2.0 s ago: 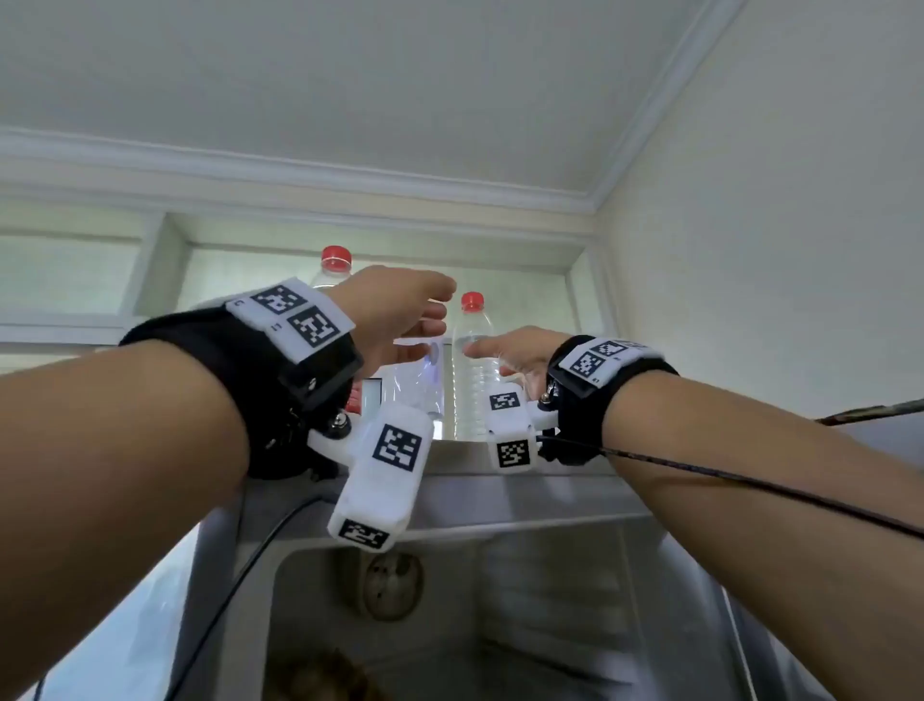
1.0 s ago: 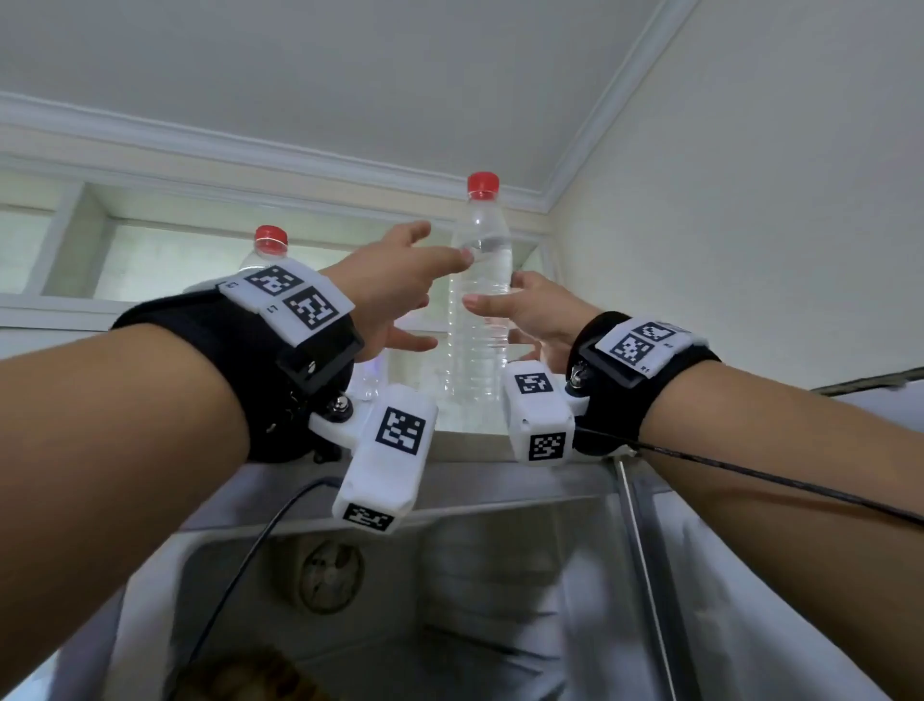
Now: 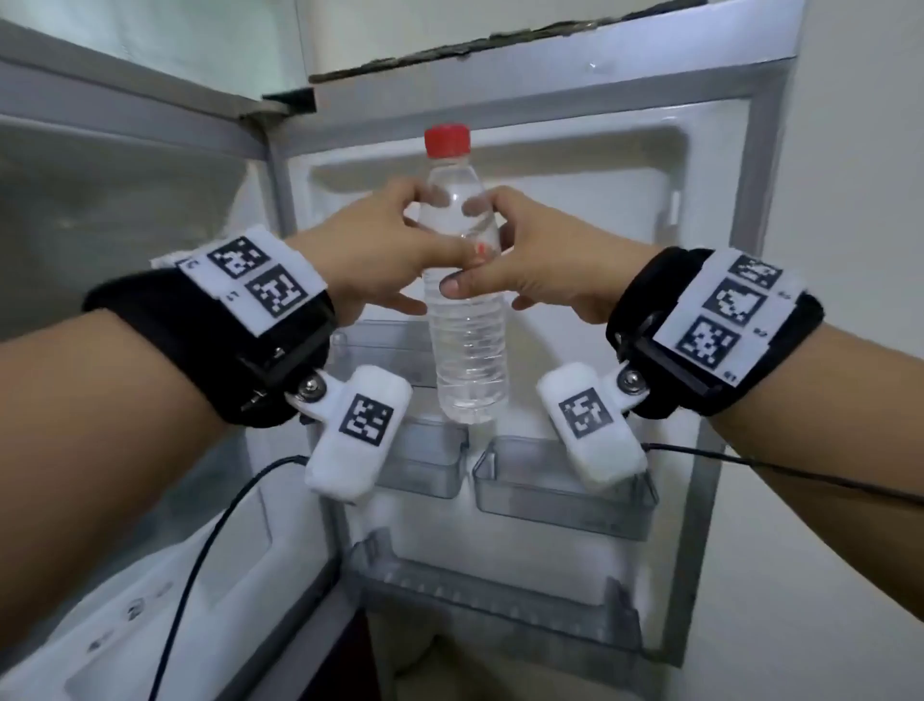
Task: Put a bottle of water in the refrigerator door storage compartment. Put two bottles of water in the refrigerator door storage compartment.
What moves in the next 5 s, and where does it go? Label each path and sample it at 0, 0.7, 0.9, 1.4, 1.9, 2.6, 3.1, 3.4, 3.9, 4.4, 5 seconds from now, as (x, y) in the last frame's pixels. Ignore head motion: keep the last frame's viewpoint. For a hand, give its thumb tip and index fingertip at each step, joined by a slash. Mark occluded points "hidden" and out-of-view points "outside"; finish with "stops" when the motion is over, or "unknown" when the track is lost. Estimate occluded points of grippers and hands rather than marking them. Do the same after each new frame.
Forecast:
clear unlabeled water bottle with red cap: (463, 282) (524, 395) (527, 399) (522, 414) stops
red-capped water bottle with red label: hidden hidden hidden hidden hidden hidden hidden outside outside outside (545, 297)
purple-tinted water bottle with white cap: outside outside outside outside outside outside outside outside outside outside (614, 300)
left hand: (484, 254)/(458, 208) (551, 390)/(519, 336) (554, 398)/(518, 341) (516, 318)/(498, 294) (249, 80)/(247, 63) outside outside unknown
right hand: (441, 289)/(458, 217) (510, 413)/(526, 340) (512, 416)/(529, 345) (502, 335)/(528, 258) (219, 112)/(242, 43) outside outside outside outside outside (563, 287)/(589, 255)

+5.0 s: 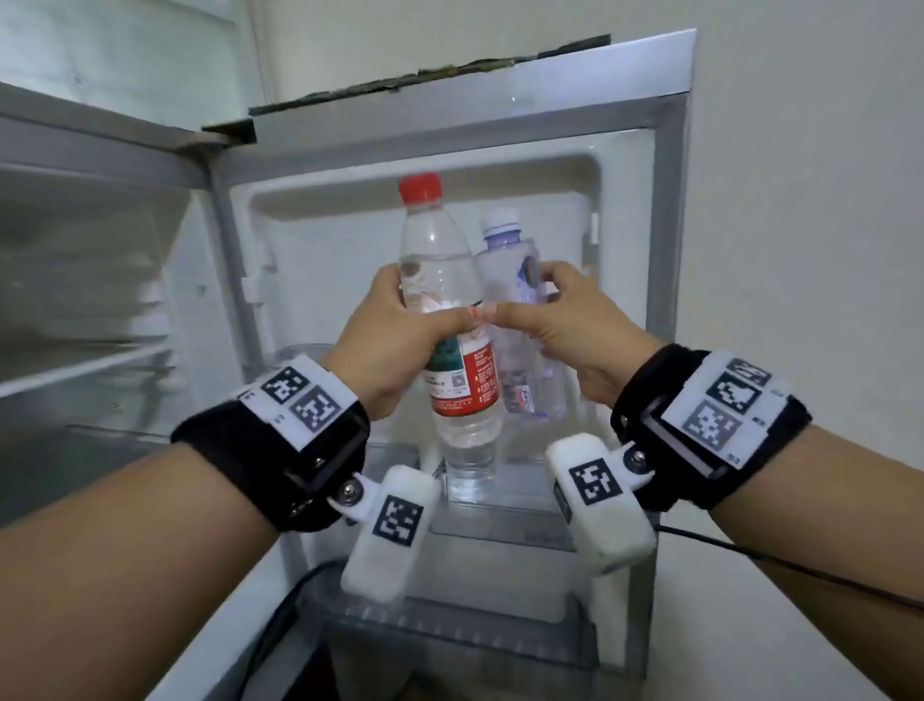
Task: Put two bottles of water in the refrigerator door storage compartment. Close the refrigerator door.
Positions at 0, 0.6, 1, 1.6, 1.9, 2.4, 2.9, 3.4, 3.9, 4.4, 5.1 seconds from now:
red-capped water bottle with red label: (448, 318) (543, 405) (551, 414) (484, 361) stops
purple-tinted water bottle with white cap: (518, 318) (605, 373) (601, 375) (482, 333) (355, 248) (305, 287) (261, 314) (261, 314) (261, 314) (261, 314) hidden
refrigerator door: (455, 361) (455, 361) (455, 361) (455, 361) (455, 361) (455, 361) (455, 361) (455, 361) (455, 361) (441, 407) (78, 446)
left hand: (478, 319)/(434, 273) (565, 421)/(516, 359) (555, 425)/(517, 352) (504, 379)/(468, 312) (409, 299)/(370, 236) (370, 332)/(338, 281) (342, 314)/(328, 309) (352, 367)/(352, 366) (324, 419)/(319, 395) (207, 430)/(213, 379) unknown
right hand: (483, 306)/(513, 275) (563, 362)/(589, 327) (553, 359)/(579, 323) (457, 331)/(482, 293) (388, 280)/(413, 247) (360, 365)/(388, 317) (357, 380)/(385, 328) (335, 385)/(358, 327) (391, 295)/(419, 197) (573, 87)/(686, 112) unknown

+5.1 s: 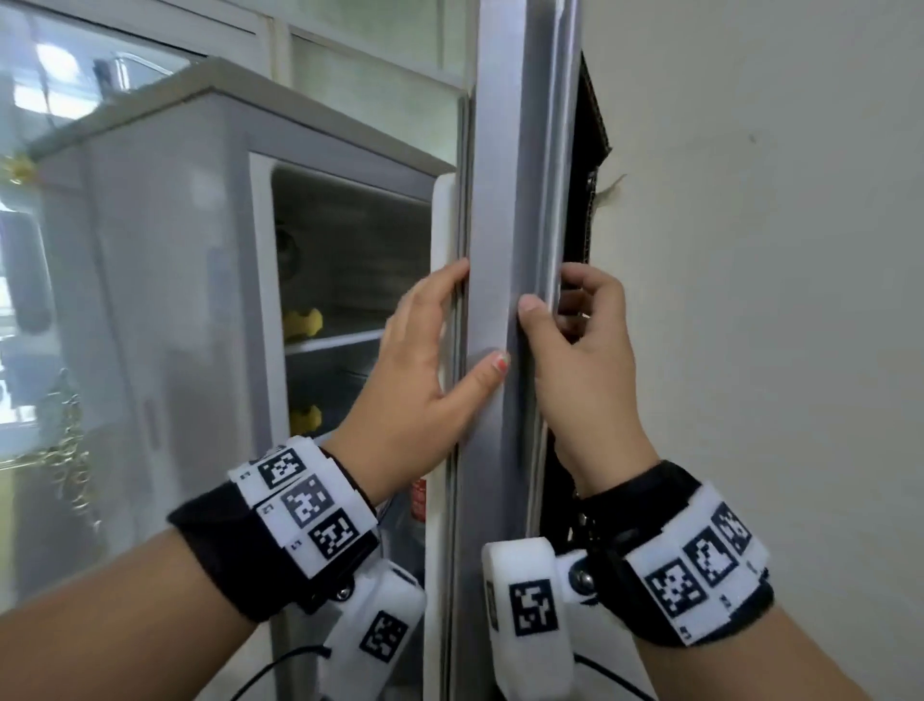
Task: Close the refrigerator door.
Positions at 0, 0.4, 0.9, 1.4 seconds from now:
refrigerator door: (513, 361) (425, 367) (412, 364) (409, 379)
left hand: (501, 353)/(471, 257) (336, 341)/(278, 253) (266, 332)/(220, 286) (266, 330)/(228, 293)
right hand: (525, 295)/(555, 264) (344, 300)/(398, 256) (281, 364)/(312, 280) (283, 364)/(315, 286)

